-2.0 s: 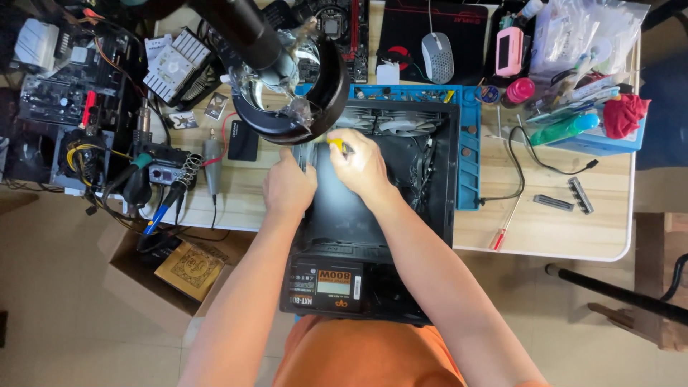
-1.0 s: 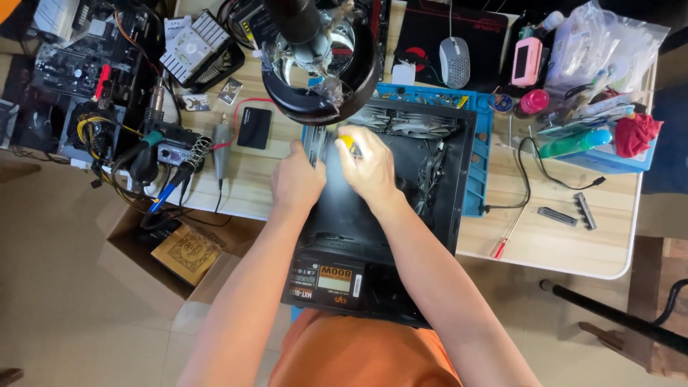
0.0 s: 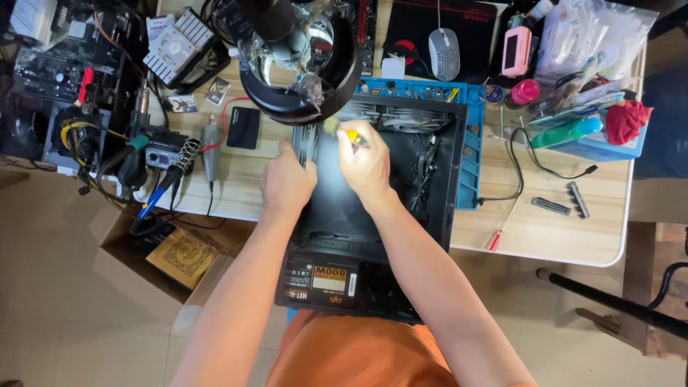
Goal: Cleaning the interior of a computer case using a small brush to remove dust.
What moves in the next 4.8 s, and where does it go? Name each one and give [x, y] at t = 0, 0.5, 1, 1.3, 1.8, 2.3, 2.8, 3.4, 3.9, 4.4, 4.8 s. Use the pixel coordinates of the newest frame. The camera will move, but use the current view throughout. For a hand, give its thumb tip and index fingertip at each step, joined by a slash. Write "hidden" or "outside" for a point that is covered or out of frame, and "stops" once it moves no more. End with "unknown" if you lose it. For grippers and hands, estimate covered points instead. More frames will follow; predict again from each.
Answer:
yellow-handled dust brush: [348, 134] [333, 142] [338, 138] [343, 134] [332, 143] [343, 137] [333, 145] [339, 138] [337, 138] [329, 147] [347, 140]
right hand: [339, 133]/[342, 126] [325, 143]/[327, 135] [330, 140]/[330, 131] [337, 135]/[335, 129] [323, 143]/[323, 135] [335, 137]/[336, 135] [328, 144]/[325, 146] [333, 139]/[330, 129] [332, 138]/[329, 129] [323, 148]/[316, 142] [342, 135]/[334, 131]

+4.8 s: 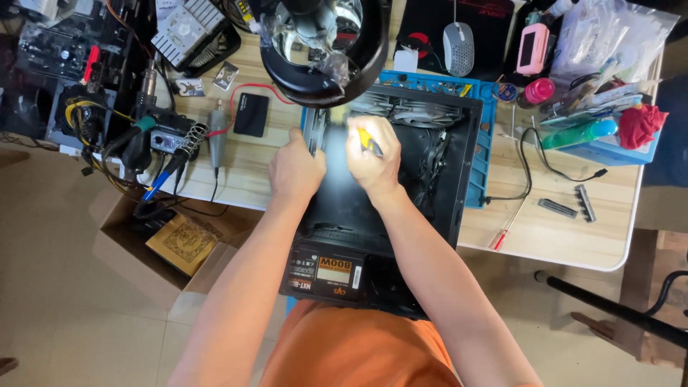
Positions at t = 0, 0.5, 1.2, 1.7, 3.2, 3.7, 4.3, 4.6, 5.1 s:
yellow-handled dust brush: [360, 132] [348, 130] [357, 132] [350, 130] [346, 132] [343, 133] [341, 131] [356, 125] [346, 130]
right hand: [355, 127]/[348, 122] [345, 132]/[341, 122] [351, 130]/[345, 123] [344, 132]/[344, 122] [336, 131]/[338, 123] [333, 134]/[336, 124] [330, 132]/[330, 129] [346, 122]/[347, 114] [337, 130]/[335, 122]

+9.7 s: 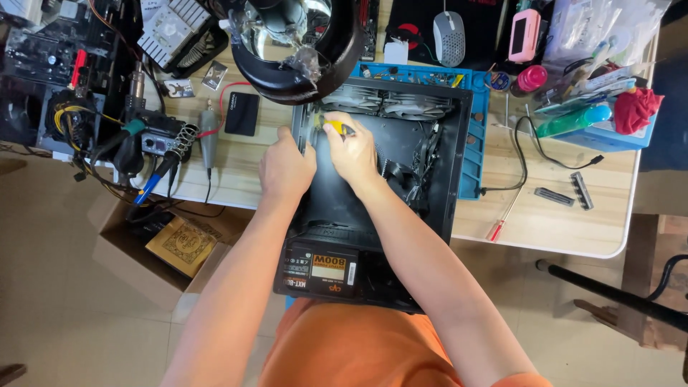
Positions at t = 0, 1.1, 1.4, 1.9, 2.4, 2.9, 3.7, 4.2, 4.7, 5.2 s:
yellow-handled dust brush: [333, 126] [335, 124] [335, 125] [337, 128] [335, 126] [333, 128] [338, 127] [344, 127] [335, 141] [357, 140]
left hand: [304, 144]/[290, 140] [304, 143]/[290, 139] [304, 143]/[291, 141] [305, 142]/[291, 141] [303, 143]/[291, 140] [304, 143]/[291, 142] [303, 143]/[290, 141] [305, 145]/[289, 140] [294, 127]/[290, 145] [293, 128]/[290, 144]
right hand: [325, 126]/[326, 116] [328, 124]/[324, 114] [328, 127]/[322, 119] [330, 129]/[327, 123] [326, 128]/[320, 118] [325, 128]/[323, 118] [332, 125]/[327, 118] [336, 124]/[331, 123] [336, 135]/[328, 136] [354, 125]/[351, 139]

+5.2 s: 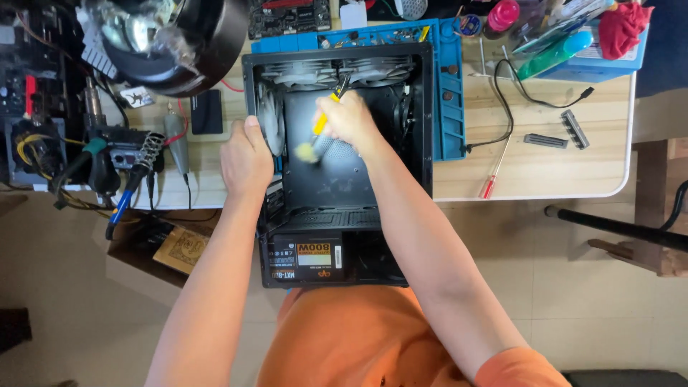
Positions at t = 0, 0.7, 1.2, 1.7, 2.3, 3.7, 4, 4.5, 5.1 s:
yellow-handled dust brush: [324, 118] [303, 124] [306, 122] [299, 119] [299, 136] [339, 212] [399, 220] [534, 195] [445, 162]
open black computer case: [340, 170] [350, 169] [349, 166] [351, 164] [331, 168] [354, 172] [351, 171] [340, 166] [340, 169]
left hand: [249, 118]/[254, 135] [257, 115]/[256, 133] [268, 129]/[256, 130] [273, 125]/[258, 124] [277, 160]/[262, 134] [284, 177]/[273, 152] [281, 176]/[279, 167] [274, 172]/[270, 183] [269, 177]/[271, 194]
right hand: [317, 102]/[317, 118] [297, 127]/[287, 114] [299, 120]/[295, 120] [296, 122]/[288, 112] [292, 140]/[291, 125] [329, 214]/[325, 202] [386, 218]/[382, 208] [557, 205]/[535, 180] [431, 190]/[440, 162]

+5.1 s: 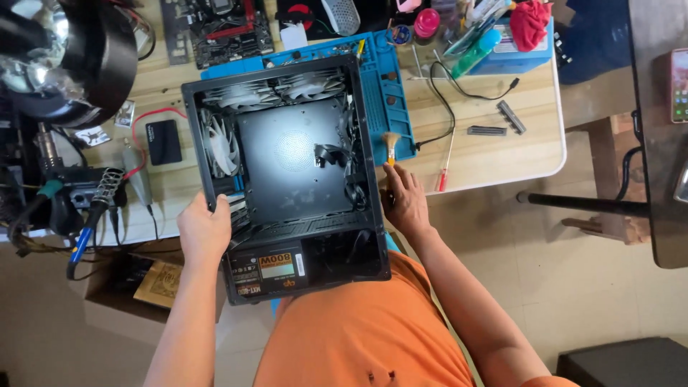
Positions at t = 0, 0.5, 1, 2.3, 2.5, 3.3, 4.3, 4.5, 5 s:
yellow-handled dust brush: [390, 162] [386, 160] [387, 161] [267, 152] [250, 137] [245, 122] [240, 118] [237, 129] [242, 121]
open black computer case: [288, 181] [289, 174] [288, 174] [297, 178] [296, 178] [298, 180] [302, 182] stops
left hand: [218, 197]/[222, 213] [219, 195]/[219, 200] [215, 159]/[187, 133] [210, 136]/[204, 145] [187, 134]/[203, 144] [214, 154]/[201, 146] stops
right hand: [382, 190]/[385, 163] [373, 200]/[379, 162] [373, 193]/[381, 161] [259, 156]/[260, 158] [244, 144]/[240, 137] [239, 123]/[230, 115] [236, 123]/[228, 115] [234, 136]/[229, 131] [236, 125]/[230, 121]

